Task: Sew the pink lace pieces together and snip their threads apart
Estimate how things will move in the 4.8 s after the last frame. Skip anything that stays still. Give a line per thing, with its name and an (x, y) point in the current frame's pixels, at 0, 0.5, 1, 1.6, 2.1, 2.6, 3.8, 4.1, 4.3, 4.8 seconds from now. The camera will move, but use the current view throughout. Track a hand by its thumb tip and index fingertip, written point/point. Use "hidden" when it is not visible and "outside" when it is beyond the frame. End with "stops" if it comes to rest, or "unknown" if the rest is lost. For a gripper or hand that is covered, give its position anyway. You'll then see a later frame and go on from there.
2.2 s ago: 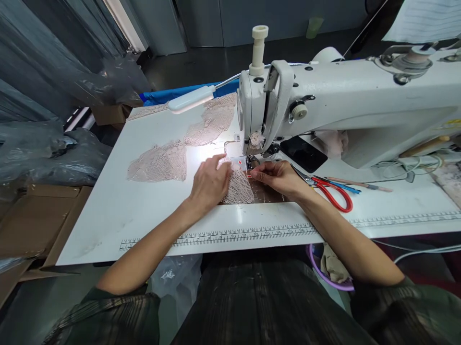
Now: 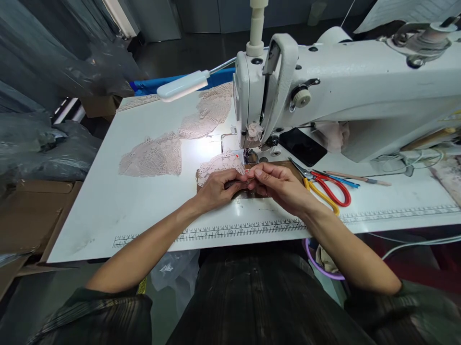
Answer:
pink lace piece: (222, 169) (217, 168) (222, 168) (223, 173) (224, 198) (226, 192) (230, 185) stops
left hand: (247, 185)/(245, 187) (242, 181)/(245, 172) (243, 182)/(237, 169) (244, 200)/(240, 189) (230, 158)/(231, 156) (229, 147)/(233, 145) (231, 214)/(237, 209) (230, 202)/(237, 202) (228, 201)/(235, 201) (229, 205)/(232, 207)
right hand: (250, 172)/(249, 181) (272, 275)/(272, 273) (239, 188)/(244, 184) (257, 182)/(251, 182) (250, 191)/(231, 185) (260, 171)/(244, 172) (255, 184)/(240, 182) (256, 177)/(240, 174) (253, 180)/(239, 178) (259, 178)/(243, 170)

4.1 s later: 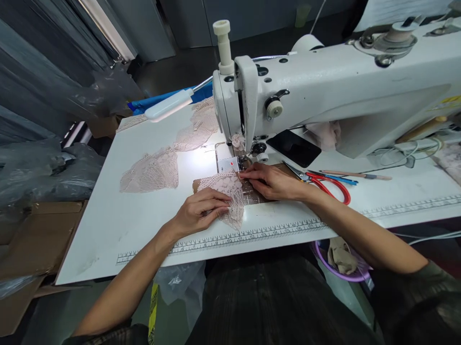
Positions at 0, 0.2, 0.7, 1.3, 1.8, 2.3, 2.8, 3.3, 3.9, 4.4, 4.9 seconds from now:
pink lace piece: (226, 194) (226, 193) (226, 194) (223, 193) (228, 205) (231, 196) stops
left hand: (226, 212)/(232, 211) (224, 211)/(230, 210) (226, 214)/(228, 216) (227, 215)/(230, 214) (236, 194)/(235, 181) (239, 184)/(238, 171) (235, 186)/(239, 172) stops
right hand: (251, 184)/(235, 182) (249, 186)/(235, 185) (255, 184)/(238, 178) (252, 195)/(237, 195) (252, 195)/(237, 196) (252, 189)/(238, 185) stops

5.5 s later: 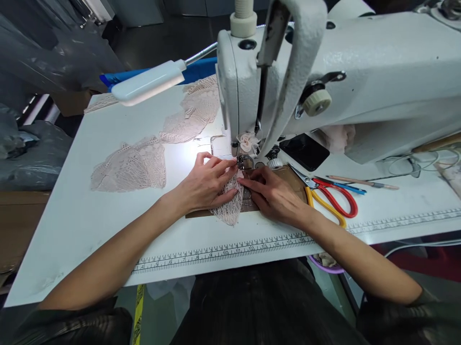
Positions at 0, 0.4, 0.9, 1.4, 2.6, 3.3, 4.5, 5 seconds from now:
pink lace piece: (229, 199) (229, 201) (230, 198) (231, 193) (230, 187) (230, 183) (228, 180) (223, 178)
left hand: (235, 191)/(240, 173) (236, 190)/(238, 172) (236, 188)/(238, 169) (236, 184)/(237, 171) (238, 189)/(242, 179) (234, 185)/(235, 167) (231, 192)/(227, 196) (240, 200)/(237, 192)
right hand: (253, 191)/(238, 184) (252, 193)/(238, 184) (253, 191)/(239, 181) (257, 186)/(246, 172) (254, 189)/(241, 179) (264, 186)/(250, 175) (339, 240)/(321, 228) (244, 190)/(242, 185)

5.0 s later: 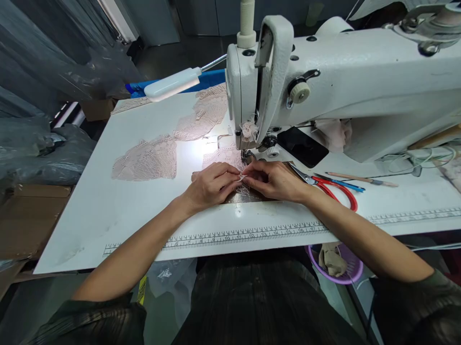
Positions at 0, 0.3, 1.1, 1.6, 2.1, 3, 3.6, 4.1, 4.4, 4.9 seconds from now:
pink lace piece: (227, 168) (230, 166) (225, 165) (227, 166) (224, 161) (222, 157) (220, 152) (219, 148) (219, 147) (219, 143)
left hand: (242, 188)/(240, 181) (232, 175)/(232, 177) (239, 190)/(241, 191) (240, 193)/(241, 195) (243, 190)/(241, 193) (242, 190)/(242, 182) (239, 185)/(243, 173) (239, 184)/(244, 168) (239, 183)/(243, 170) (239, 167)/(240, 167)
right hand: (246, 179)/(245, 177) (255, 184)/(244, 176) (260, 178)/(245, 172) (260, 181)/(243, 178) (260, 182)/(243, 180) (257, 182)/(243, 171) (256, 179)/(244, 169) (256, 177)/(244, 168) (263, 168)/(255, 166) (262, 168)/(254, 164)

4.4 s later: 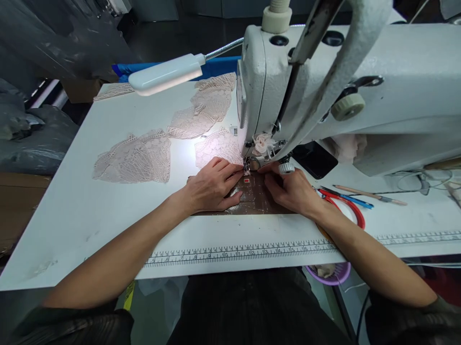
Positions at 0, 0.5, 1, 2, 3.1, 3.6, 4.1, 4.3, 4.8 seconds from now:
left hand: (241, 192)/(246, 178) (241, 175)/(243, 175) (240, 171)/(240, 174) (238, 175)/(241, 176) (239, 181)/(242, 177) (239, 182)/(244, 174) (239, 183)/(246, 173) (239, 183)/(245, 172) (236, 176)/(244, 157)
right hand: (268, 178)/(259, 173) (266, 177)/(257, 171) (267, 176)/(258, 178) (254, 187)/(245, 175) (256, 186)/(246, 176) (257, 187)/(247, 178) (269, 158)/(267, 171) (265, 166)/(266, 175) (272, 170)/(270, 170)

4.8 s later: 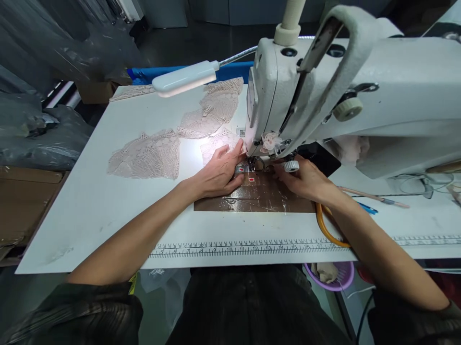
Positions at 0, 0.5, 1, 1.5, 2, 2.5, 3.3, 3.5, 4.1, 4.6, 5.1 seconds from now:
pink lace piece: (218, 149) (194, 171) (206, 180) (204, 184) (203, 184) (202, 251) outside (231, 332) (262, 334) (255, 328) (254, 325)
blue thread snips: (367, 208) (367, 208) (357, 201) (255, 184) (237, 173) (252, 232) (245, 313) (259, 315) (288, 320) (284, 316) (280, 312)
left hand: (241, 175)/(249, 156) (237, 188)/(230, 164) (205, 166)/(207, 162) (199, 172)/(195, 168) (199, 171)/(198, 168) (218, 250)/(204, 235) outside/(201, 325) outside/(231, 316) (262, 316)/(256, 309) (261, 314)/(256, 300) (260, 318)/(257, 296)
right hand: (276, 169)/(274, 170) (363, 187)/(345, 182) (358, 206)/(343, 199) (260, 190)/(258, 180) (242, 179)/(245, 172) (224, 253)/(223, 221) outside/(237, 332) (241, 331)/(247, 326) (262, 331)/(263, 313) (258, 326)/(261, 307) (257, 319)/(259, 303)

